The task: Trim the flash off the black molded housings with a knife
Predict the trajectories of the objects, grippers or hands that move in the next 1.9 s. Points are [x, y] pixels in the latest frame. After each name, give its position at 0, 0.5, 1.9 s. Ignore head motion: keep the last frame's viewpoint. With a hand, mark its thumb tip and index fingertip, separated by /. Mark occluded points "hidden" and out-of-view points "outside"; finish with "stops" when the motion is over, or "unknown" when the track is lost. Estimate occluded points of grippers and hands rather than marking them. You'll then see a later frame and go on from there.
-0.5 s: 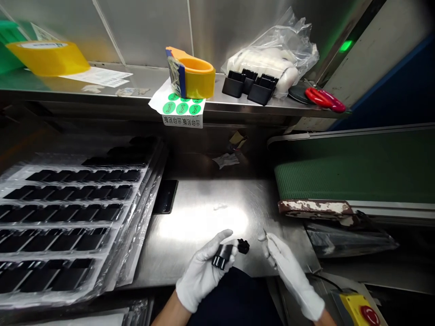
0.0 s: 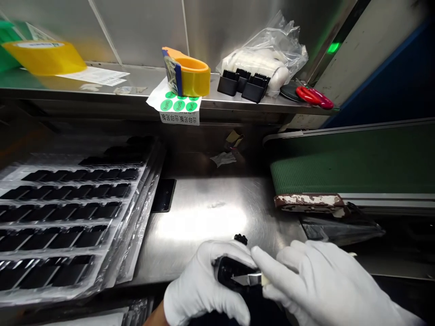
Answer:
black molded housing: [235, 274] [227, 282] [235, 280]
slim cream utility knife: [262, 279] [246, 285] [279, 243]
left hand: outside/[258, 270] outside/[249, 283] [248, 315]/[240, 307]
right hand: [274, 279]/[256, 248] [256, 279]/[244, 256] [274, 258]/[257, 267]

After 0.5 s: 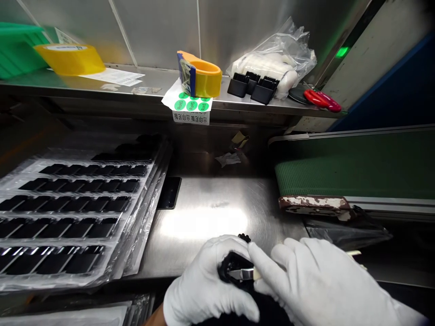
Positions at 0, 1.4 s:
slim cream utility knife: [255, 274] [287, 238]
left hand: [263, 325]/[258, 273] [254, 305]/[247, 297]
right hand: [264, 269]/[252, 248] [281, 253]/[264, 261]

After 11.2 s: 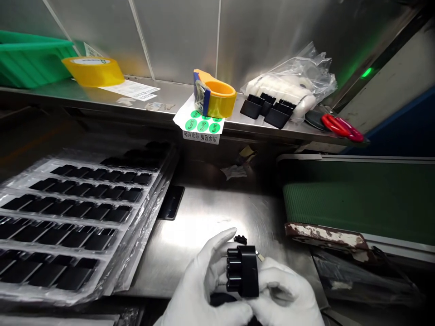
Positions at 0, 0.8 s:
black molded housing: [243, 271] [255, 281]
left hand: [250, 311]/[232, 236] [275, 297]/[269, 279]

